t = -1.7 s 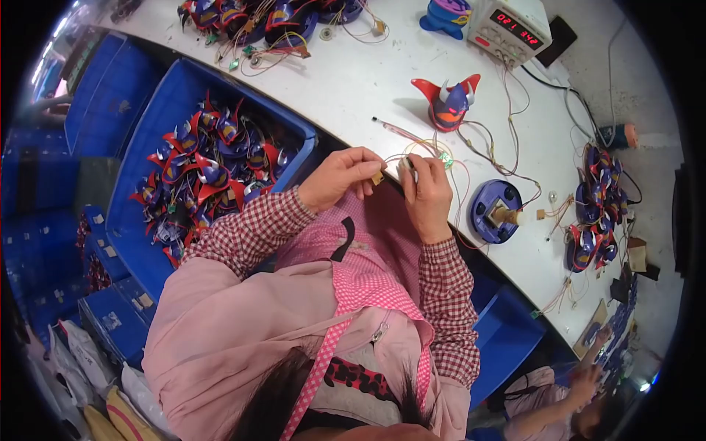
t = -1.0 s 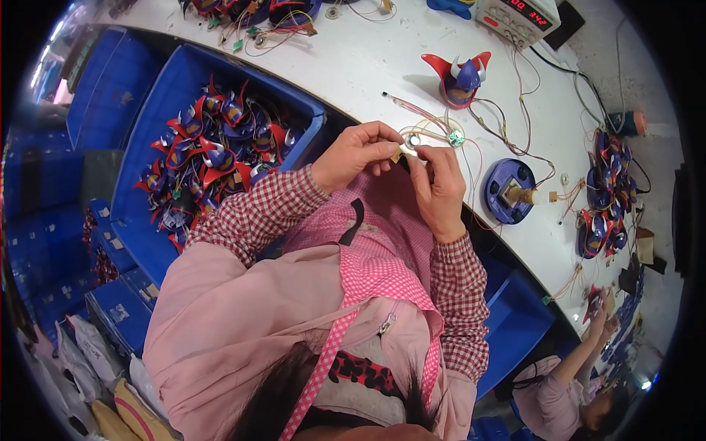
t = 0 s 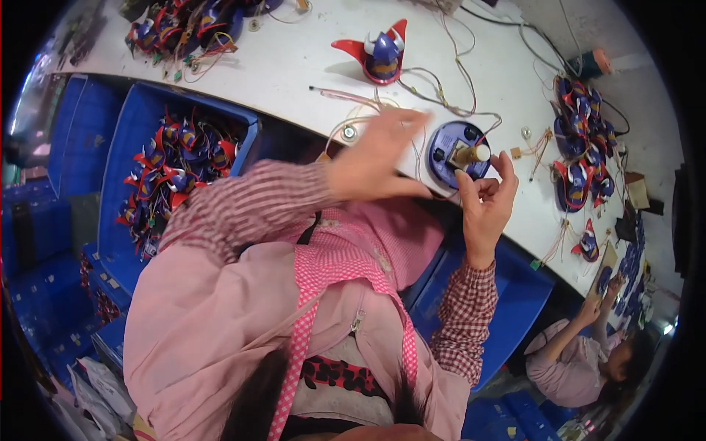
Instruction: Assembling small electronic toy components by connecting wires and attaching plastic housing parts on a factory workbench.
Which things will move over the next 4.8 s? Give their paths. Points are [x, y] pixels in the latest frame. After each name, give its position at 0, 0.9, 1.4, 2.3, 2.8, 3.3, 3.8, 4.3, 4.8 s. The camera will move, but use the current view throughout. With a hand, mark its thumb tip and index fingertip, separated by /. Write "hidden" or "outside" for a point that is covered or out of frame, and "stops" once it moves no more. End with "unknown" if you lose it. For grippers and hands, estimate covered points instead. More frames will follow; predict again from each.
purple horned toy head with red collar: [381, 56] [381, 56] [401, 57] [457, 112] [467, 142] [177, 182] [103, 264] hidden hidden
round purple toy base: [456, 153] [456, 153] [456, 153] [459, 169] [465, 182] [241, 177] [120, 247] hidden hidden
wire harness with small circuit boards: [351, 119] [351, 119] [367, 108] [415, 153] [236, 221] [162, 256] [133, 272] hidden hidden
wired battery test plug with handle: [469, 155] [524, 143] [519, 140] stops
left hand: [420, 186]/[428, 116] [377, 135]/[362, 106] [405, 89]/[386, 50] [455, 139]/[462, 122] [454, 166]/[462, 140] [203, 195]/[212, 162] [113, 254]/[112, 249] [131, 241]/[138, 233] [282, 143]/[285, 131]
right hand: [469, 175]/[491, 162] [528, 130]/[529, 132] [394, 111]/[402, 97] [479, 148]/[484, 143] [488, 153]/[498, 146] [341, 145]/[335, 128] [307, 181]/[307, 175] [314, 211]/[320, 196] [593, 214]/[591, 211]

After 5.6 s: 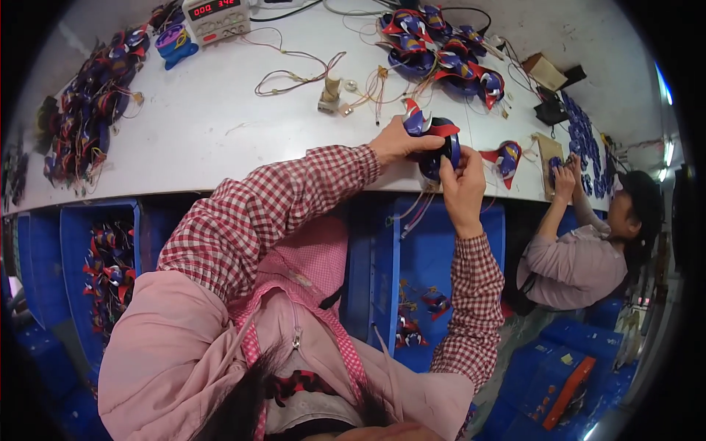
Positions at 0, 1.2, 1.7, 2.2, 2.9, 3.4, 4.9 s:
wired battery test plug with handle: [330, 96] [330, 96] [336, 86] [289, 130] [282, 137] [265, 141] [265, 141]
purple horned toy head with red collar: [425, 125] [190, 96] [179, 106] stops
round purple toy base: [440, 155] [281, 132] [283, 136] [292, 139] [286, 146] [265, 146] [265, 146]
wire harness with small circuit boards: [419, 204] [186, 157] [185, 153] [185, 153] [185, 153] [190, 156] [208, 167]
left hand: [442, 137]/[428, 133] [195, 110]/[180, 98] [263, 127]/[255, 108] [272, 119]/[274, 113] [273, 119]/[273, 116] [164, 146]/[164, 134] [184, 202]/[198, 199]
right hand: [445, 159]/[456, 151] [315, 141]/[325, 143] [330, 80]/[335, 76] [287, 137]/[288, 121] [278, 139]/[285, 131] [250, 177]/[257, 157] [179, 206]/[177, 186]

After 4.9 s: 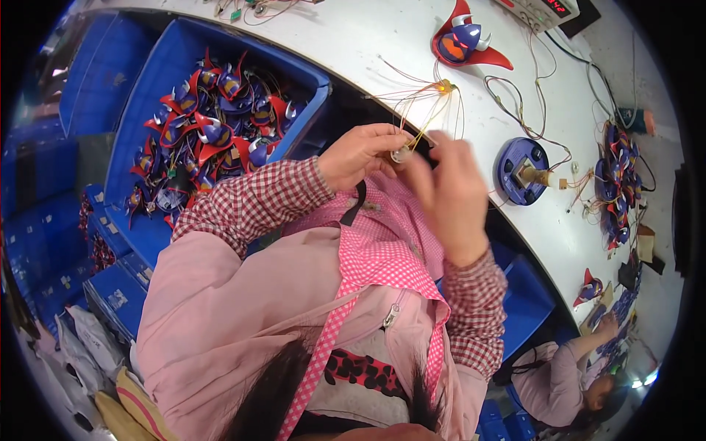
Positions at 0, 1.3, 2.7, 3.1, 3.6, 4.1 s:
left hand: [401, 136]/[413, 143] [400, 144]/[399, 149] [401, 139]/[403, 144] [402, 148]/[400, 154] [400, 148]/[396, 158] [432, 171]/[432, 131]
right hand: [421, 153]/[438, 133] [402, 163]/[409, 155] [404, 168]/[410, 158] [416, 165]/[416, 158] [408, 164]/[412, 159] [471, 225]/[495, 202]

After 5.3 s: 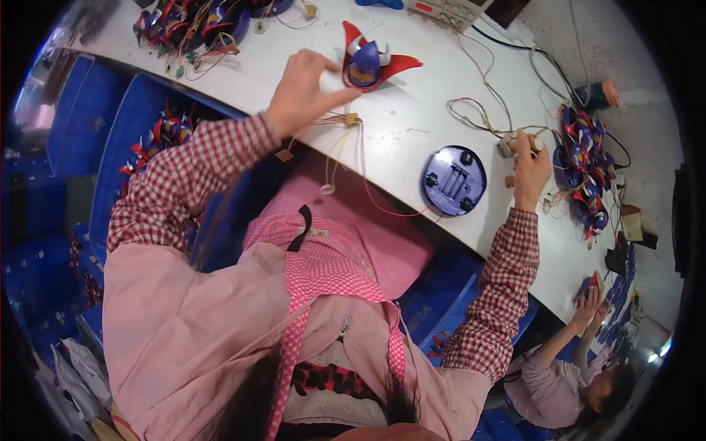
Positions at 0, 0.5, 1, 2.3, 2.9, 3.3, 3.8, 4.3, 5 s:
purple horned toy head with red collar: [367, 64] [387, 65] [394, 90] [424, 154] [114, 215] [123, 202] hidden hidden hidden
round purple toy base: [453, 180] [453, 180] [453, 180] [415, 203] [117, 238] hidden hidden hidden hidden
wire harness with small circuit boards: [344, 127] [333, 132] [390, 147] [350, 222] [132, 260] hidden hidden hidden hidden
left hand: [355, 106]/[337, 76] [391, 90]/[360, 57] [397, 100]/[402, 81] [403, 179]/[412, 140] [109, 238]/[107, 223] [185, 265]/[179, 250] [158, 209]/[156, 204] [573, 121]/[584, 117] [562, 128]/[582, 121]
right hand: [524, 136]/[528, 138] [359, 122]/[373, 111] [418, 140]/[418, 132] [431, 157]/[439, 130] [311, 160]/[306, 164] [293, 184]/[290, 185] [447, 199]/[441, 189] [588, 177]/[584, 176] [546, 119]/[550, 119]

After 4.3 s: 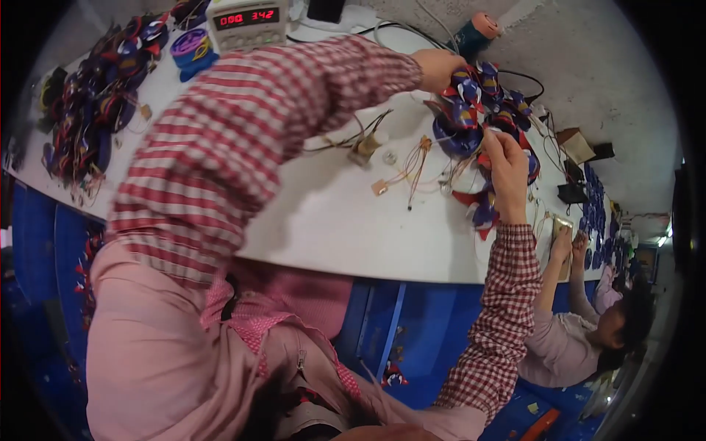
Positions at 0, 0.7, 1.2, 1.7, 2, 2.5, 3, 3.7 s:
wired battery test plug with handle: [365, 149] [365, 149] [365, 149] [365, 149] [365, 149] [365, 149] [357, 146] [291, 183]
purple horned toy head with red collar: [468, 84] [466, 75] [495, 57] [324, 70] [156, 146] [187, 139] [175, 159] [175, 159]
round purple toy base: hidden hidden [455, 80] [494, 95] [286, 189] [298, 177] [298, 178] [310, 180]
wire harness with small circuit boards: hidden hidden hidden hidden [176, 229] [179, 215] stops
left hand: [447, 82]/[461, 69] [447, 93]/[471, 75] [500, 85]/[489, 55] unknown
right hand: [483, 136]/[481, 136] [420, 94]/[426, 92] [455, 91]/[456, 84] [506, 170]/[524, 165] [326, 223]/[317, 219] [351, 184]/[360, 167] [358, 140]/[367, 138] [287, 191]/[292, 185]

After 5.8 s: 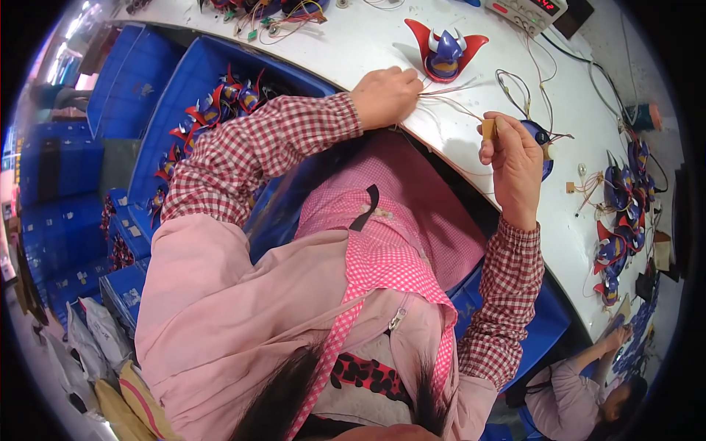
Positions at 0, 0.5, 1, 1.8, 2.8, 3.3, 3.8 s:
wire harness with small circuit boards: [452, 107] [424, 109] [415, 115] [403, 111] [420, 110] [434, 117] [428, 109]
left hand: [414, 101]/[410, 92] [396, 153]/[391, 137] [380, 175]/[384, 174] [416, 186]/[421, 189] [411, 175]/[416, 179] [431, 177]/[436, 180] [460, 145]/[461, 155]
right hand: [504, 120]/[488, 115] [493, 134]/[476, 130] [469, 149]/[455, 143] [416, 103]/[413, 86] [465, 103]/[465, 84] [483, 148]/[487, 139] [480, 140]/[473, 137]

